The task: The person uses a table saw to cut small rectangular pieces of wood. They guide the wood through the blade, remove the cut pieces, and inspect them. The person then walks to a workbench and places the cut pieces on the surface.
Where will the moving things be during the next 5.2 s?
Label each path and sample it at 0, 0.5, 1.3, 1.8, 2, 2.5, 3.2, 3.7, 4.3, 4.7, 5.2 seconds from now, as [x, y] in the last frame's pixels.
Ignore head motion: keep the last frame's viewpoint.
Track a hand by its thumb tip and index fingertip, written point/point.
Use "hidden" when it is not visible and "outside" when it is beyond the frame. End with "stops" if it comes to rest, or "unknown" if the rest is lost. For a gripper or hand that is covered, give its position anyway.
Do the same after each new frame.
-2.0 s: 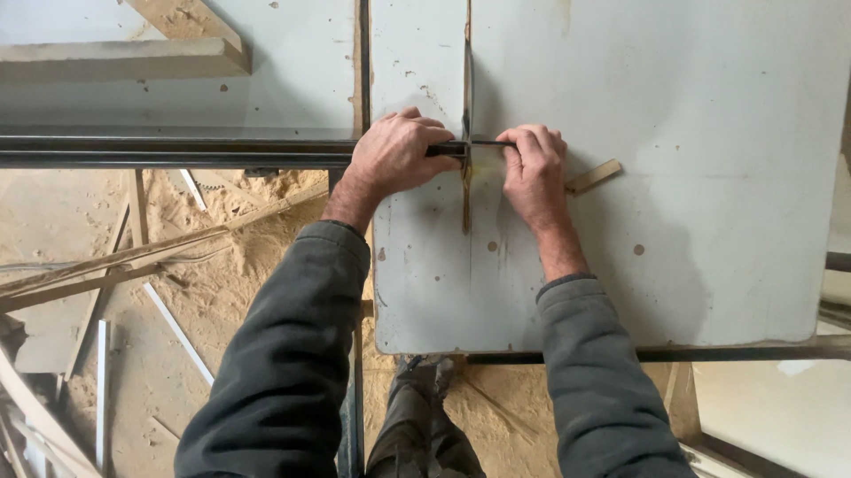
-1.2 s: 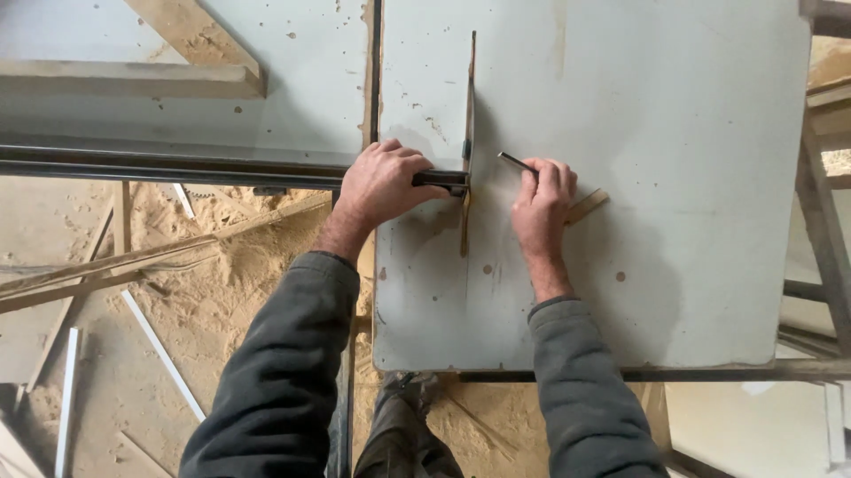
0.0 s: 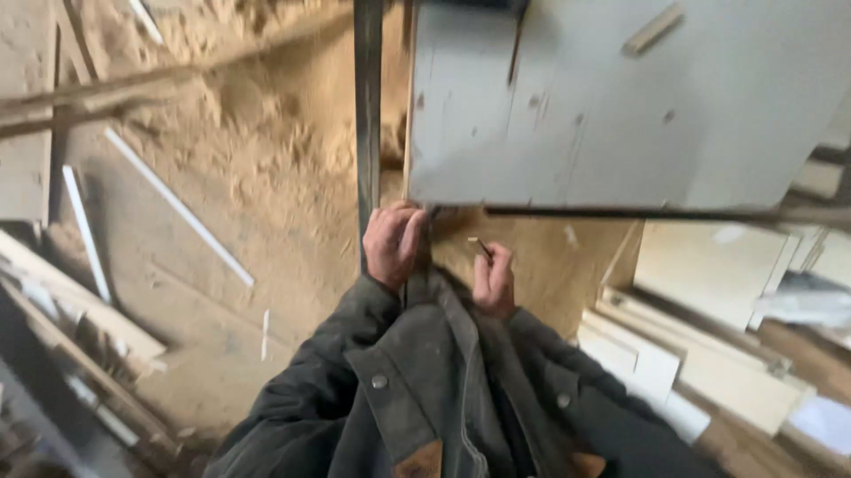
thin wood strip with dark edge: [483, 248] [429, 215] [372, 343] [373, 337] [371, 338] [372, 336] [372, 333] [412, 346] [481, 247] [515, 185] [531, 168]
left hand: [422, 217]/[417, 214] [381, 301]/[374, 297] [352, 333]/[360, 328] [358, 332]/[362, 326] [357, 334]/[362, 327] [361, 330]/[366, 324] [363, 338]/[362, 328] [385, 350]/[378, 336] [433, 226]/[432, 222] outside outside
right hand: [484, 260]/[491, 251] [420, 215]/[449, 189] [357, 344]/[374, 341] [356, 346]/[370, 339] [354, 346]/[367, 340] [354, 344]/[367, 341] [357, 343]/[370, 334] [406, 355]/[406, 339] [473, 254]/[473, 241] [510, 193]/[509, 185] [526, 175]/[526, 167]

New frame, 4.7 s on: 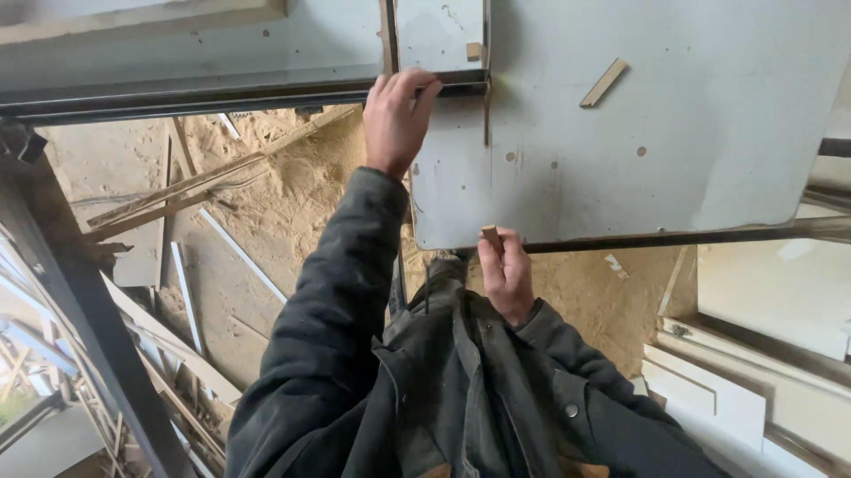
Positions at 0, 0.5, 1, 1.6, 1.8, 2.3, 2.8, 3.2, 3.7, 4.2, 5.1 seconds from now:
thin wood strip with dark edge: [491, 236] [509, 219] [508, 209] [579, 166] [588, 179] [610, 185] [594, 195] [548, 211] [534, 230] [527, 233] [510, 169]
small square wood piece: [473, 52] [468, 43] [468, 49] [525, 147] [534, 169] [563, 185] [615, 180] stops
left hand: [437, 85]/[433, 82] [471, 46]/[469, 25] [472, 45]/[471, 32] [538, 148]/[516, 129] [544, 170]/[522, 153] [560, 196]/[544, 182] [570, 209]/[557, 194] [539, 198]/[545, 204] [520, 209]/[524, 209] [536, 238]/[534, 224] [482, 180]/[482, 169]
right hand: [486, 243]/[487, 236] [504, 226]/[506, 218] [502, 216]/[502, 212] [545, 162]/[551, 167] [555, 176]/[554, 166] [586, 183]/[575, 182] [592, 208]/[597, 195] [560, 243]/[559, 213] [567, 241]/[558, 227] [544, 223]/[544, 221] [523, 222]/[517, 225]

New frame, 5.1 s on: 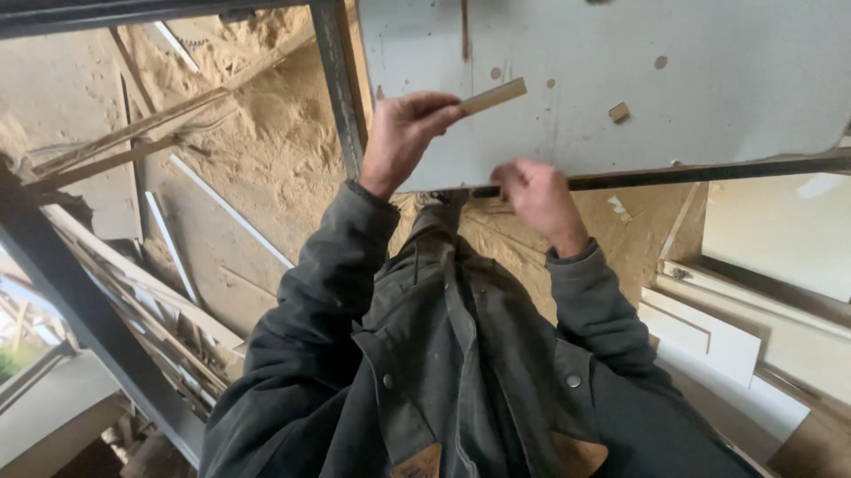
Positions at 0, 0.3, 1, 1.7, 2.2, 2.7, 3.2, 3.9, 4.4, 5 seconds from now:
thin wood strip with dark edge: [489, 98] [461, 78] outside [481, 39] [519, 17] outside outside outside outside outside
sliding saw carriage with black metal fence: [166, 7] [166, 7] [166, 7] [166, 7] outside [176, 48] [196, 47] [199, 33] [191, 26] [193, 20]
left hand: [454, 113]/[455, 100] [427, 89]/[427, 71] [423, 15]/outside [454, 45]/[454, 25] outside [437, 39]/[419, 2] [443, 38]/outside [448, 28]/outside [450, 23]/outside [452, 18]/outside
right hand: [506, 165]/[499, 169] [436, 213]/[451, 210] [429, 200]/[428, 188] [515, 61]/[519, 28] [541, 30]/[547, 10] outside outside outside outside outside

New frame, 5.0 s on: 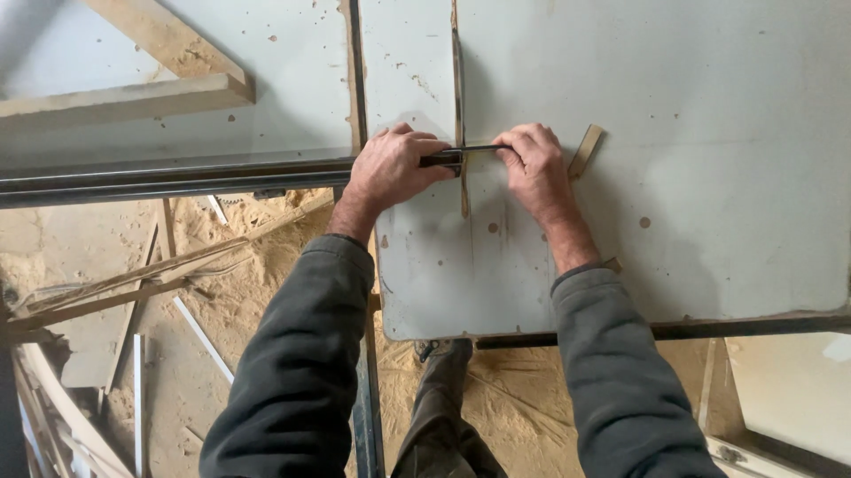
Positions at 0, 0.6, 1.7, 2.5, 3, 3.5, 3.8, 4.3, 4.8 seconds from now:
left hand: [451, 179]/[448, 153] [452, 177]/[449, 154] [455, 172]/[452, 152] [454, 169]/[452, 149] [453, 168]/[451, 148] [453, 165]/[451, 146] stops
right hand: [497, 148]/[498, 139] [500, 148]/[499, 141] [501, 143]/[501, 136] [501, 141]/[501, 134] [500, 139]/[499, 131] [500, 138]/[499, 130] [500, 137]/[499, 129] stops

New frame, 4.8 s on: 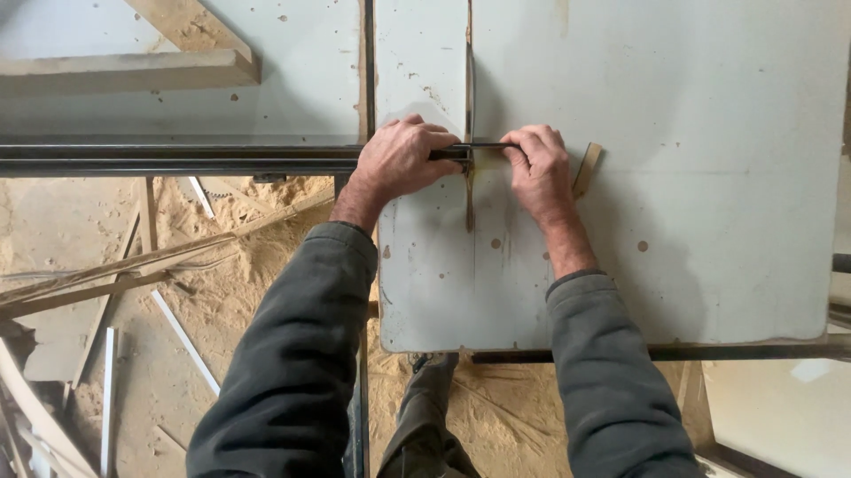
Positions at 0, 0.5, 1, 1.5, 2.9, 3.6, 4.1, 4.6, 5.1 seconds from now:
thin wood strip with dark edge: [489, 145] [491, 142] [506, 140] [507, 194] [527, 247] stops
small square wood piece: hidden hidden hidden hidden [483, 284] [449, 364] [444, 383] [439, 399] [435, 414]
sliding saw carriage with black metal fence: [234, 158] [236, 155] [230, 154] [228, 188] [260, 255] stops
left hand: [457, 170]/[456, 149] [456, 166]/[455, 150] [454, 162]/[453, 146] [452, 203]/[450, 183] [468, 286]/[480, 271] [436, 371]/[445, 352] [369, 388]/[378, 369] [389, 412]/[394, 389] [432, 422]/[432, 399]
right hand: [509, 144]/[507, 137] [508, 144]/[507, 138] [513, 143]/[515, 137] [511, 203]/[516, 198] [486, 296]/[475, 295] [463, 371]/[453, 377] [430, 383]/[440, 398] [423, 366]/[431, 376] [600, 319]/[606, 314]

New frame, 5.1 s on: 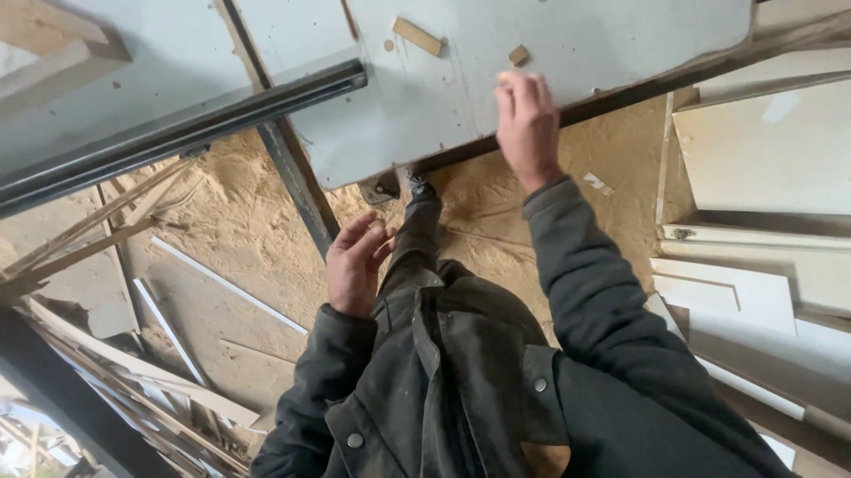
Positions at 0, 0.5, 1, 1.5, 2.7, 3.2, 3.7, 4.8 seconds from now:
small square wood piece: [519, 56] [521, 55] [696, 134] outside outside outside outside outside
small square wood piece: [378, 226] [464, 145] [687, 127] outside outside outside outside outside
left hand: [375, 232]/[373, 216] [465, 149]/[464, 137] [680, 135]/[680, 116] outside outside outside outside outside
right hand: [501, 87]/[504, 79] [523, 59]/[530, 41] [738, 143]/[754, 107] outside outside outside outside outside

